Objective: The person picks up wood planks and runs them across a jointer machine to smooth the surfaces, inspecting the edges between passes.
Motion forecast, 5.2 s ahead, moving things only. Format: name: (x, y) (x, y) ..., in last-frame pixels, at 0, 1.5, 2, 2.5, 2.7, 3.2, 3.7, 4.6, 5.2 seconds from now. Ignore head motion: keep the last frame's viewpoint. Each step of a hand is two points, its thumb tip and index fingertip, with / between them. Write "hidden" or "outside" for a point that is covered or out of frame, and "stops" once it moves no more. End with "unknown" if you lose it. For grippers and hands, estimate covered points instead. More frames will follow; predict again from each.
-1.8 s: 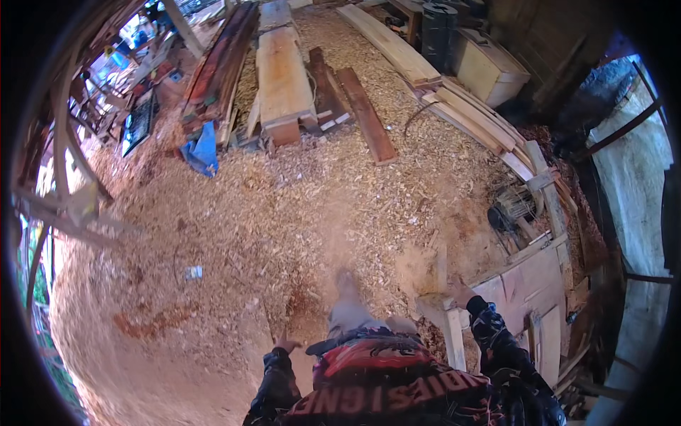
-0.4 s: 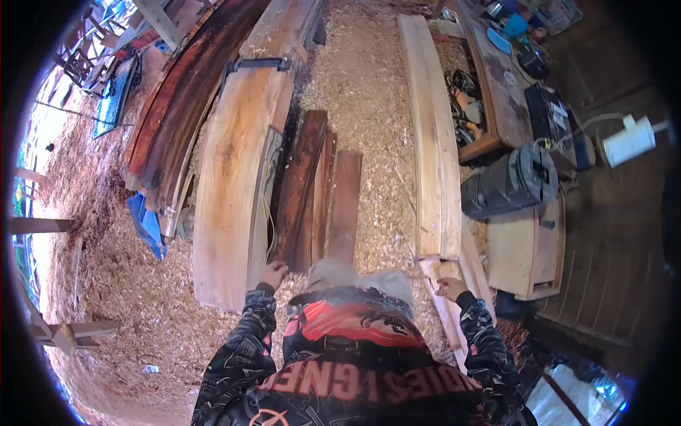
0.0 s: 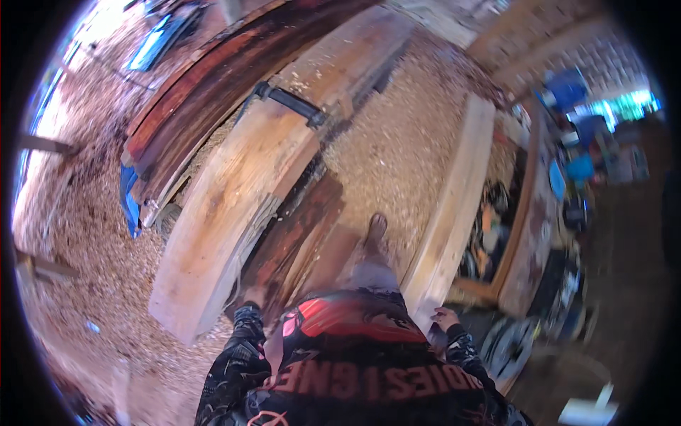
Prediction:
thick dark reddish-brown wood plank: (289, 236) (289, 236) (331, 240) (374, 188) (400, 158) (441, 114) (432, 100) (428, 54) (403, 52)
left hand: (272, 287)/(269, 286) (498, 199)/(498, 198) (412, 201)/(403, 207) (351, 193)/(345, 183) (378, 163)/(373, 155) (427, 107)/(418, 102) (423, 92)/(415, 91) (429, 53)/(418, 53) (414, 44)/(408, 52)
right hand: (437, 317)/(438, 311) (354, 202)/(325, 198) (387, 201)/(363, 204) (433, 125)/(415, 143) (467, 81)/(448, 99) (501, 39)/(481, 48) (479, 18)/(478, 28) (454, 1)/(450, 9) (432, 24)/(430, 30)

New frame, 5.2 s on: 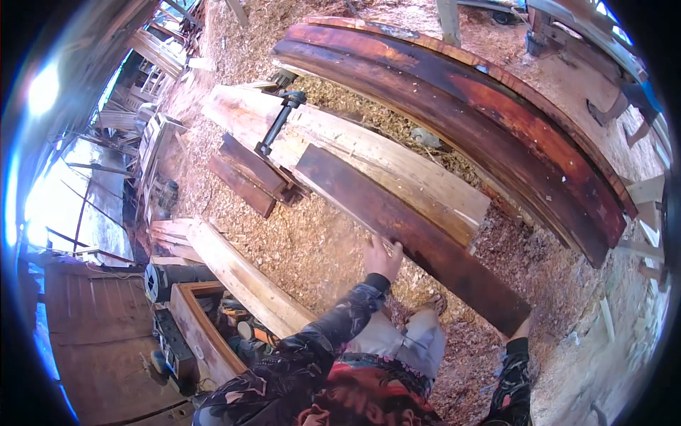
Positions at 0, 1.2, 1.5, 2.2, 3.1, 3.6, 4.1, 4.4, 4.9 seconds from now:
thick dark reddish-brown wood plank: (410, 232) (341, 189) (339, 185) (319, 177) (293, 160) (272, 151) (257, 142) (251, 142) (249, 134)
left hand: (400, 245)/(382, 232) (319, 153)/(305, 148) (316, 152)/(302, 147) (300, 145)/(286, 141) (274, 131)/(263, 128) (247, 118)/(240, 116) (233, 111)/(227, 110) (228, 110)/(222, 109) (239, 114)/(230, 114)
right hand: (523, 306)/(510, 300) (418, 253)/(423, 217) (415, 249)/(417, 210) (388, 235)/(389, 198) (333, 196)/(335, 172) (286, 160)/(288, 142) (260, 146)/(262, 130) (251, 144)/(256, 128) (248, 140)/(251, 124)

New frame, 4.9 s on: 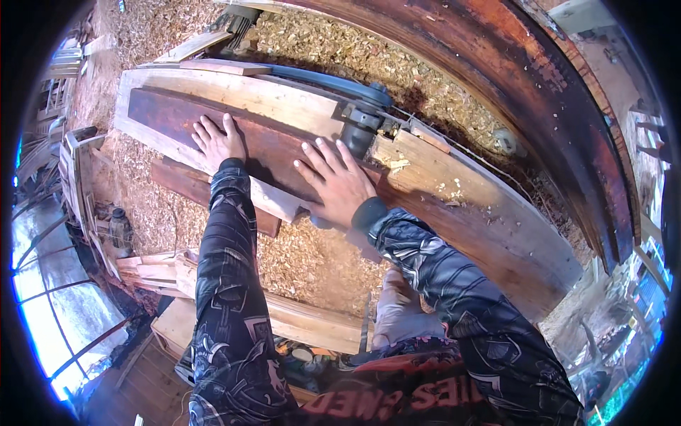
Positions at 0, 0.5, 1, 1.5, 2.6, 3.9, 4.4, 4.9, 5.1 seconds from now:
thick dark reddish-brown wood plank: (253, 144) (243, 140) (233, 133) (196, 131) outside outside outside (433, 326) (439, 315)
left hand: (227, 115)/(201, 117) (219, 109)/(194, 111) (214, 104)/(190, 106) (199, 169)/(184, 167) outside/(439, 402) outside outside (387, 324)/(400, 310) (361, 278)/(378, 253)
right hand: (309, 205)/(300, 162) (294, 198)/(285, 155) (286, 190)/(274, 148) (273, 172)/(257, 129) (446, 415)/(420, 408) outside outside (520, 366)/(521, 350) (528, 358)/(528, 343)

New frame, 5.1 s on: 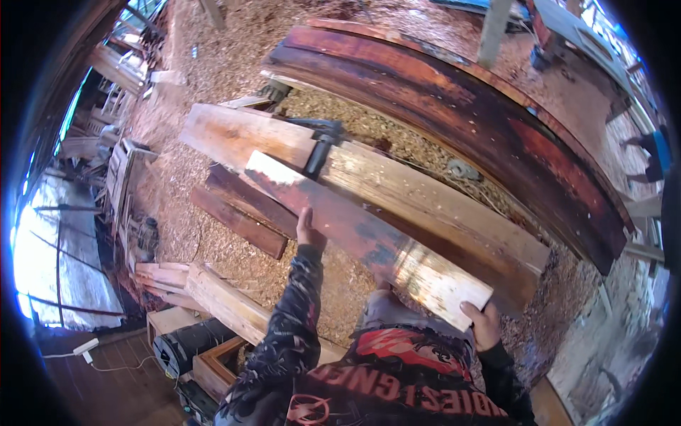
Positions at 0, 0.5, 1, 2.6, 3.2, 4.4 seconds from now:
thick dark reddish-brown wood plank: (356, 232) (472, 283) (465, 271) (426, 234) (397, 222) (345, 198)
left hand: (311, 209)/(327, 203) (470, 280)/(461, 279) (466, 254)/(452, 259) (374, 201)/(349, 203) (343, 187)/(320, 189) (292, 164)/(275, 166)
right hand: (470, 305)/(470, 293) (567, 326)/(559, 325) (547, 323)/(560, 296) (506, 291)/(497, 274) (478, 275)/(468, 258) (416, 242)/(403, 221)

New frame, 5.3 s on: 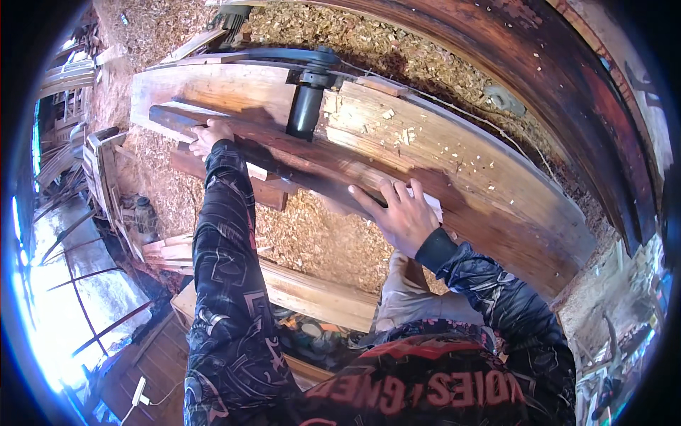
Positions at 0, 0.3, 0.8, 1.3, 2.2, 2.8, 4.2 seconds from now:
thick dark reddish-brown wood plank: (282, 158) (268, 149) (251, 140) (245, 129) (211, 127) (199, 124) (433, 253)
left hand: (209, 119)/(195, 130) (201, 116)/(190, 125) (189, 112)/(179, 120) (220, 102)/(200, 110) (195, 110)/(178, 114) (175, 110)/(158, 118) (367, 292)/(365, 274)
right hand: (383, 213)/(353, 187) (363, 199)/(330, 175) (328, 186)/(299, 164) (306, 168)/(285, 145) (246, 153)/(229, 133) (214, 150)/(201, 133) (487, 250)/(476, 237)

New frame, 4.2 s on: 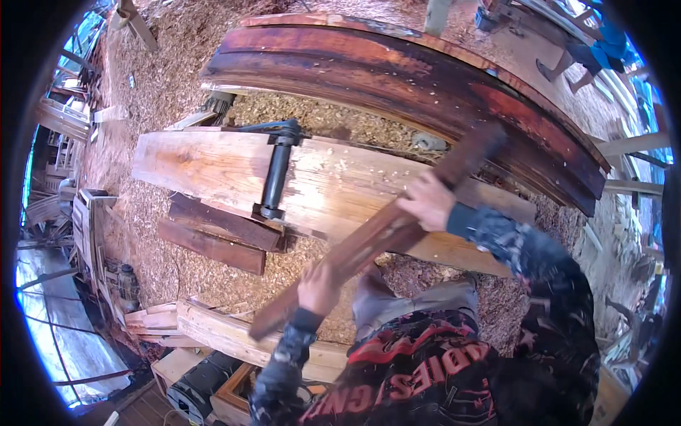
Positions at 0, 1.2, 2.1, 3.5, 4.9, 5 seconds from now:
thick dark reddish-brown wood plank: (378, 232) (508, 242) (542, 276) (562, 320) (543, 310) (545, 310)
left hand: (335, 283)/(330, 263) (506, 264)/(519, 235) (492, 281)/(482, 261) (458, 291)/(451, 280) (466, 287)/(466, 273) (472, 289)/(471, 274)
right hand: (418, 220)/(403, 207) (546, 276)/(557, 244) (590, 293)/(586, 287) (617, 348)/(609, 332) (607, 345)/(601, 330) (608, 348)/(602, 332)

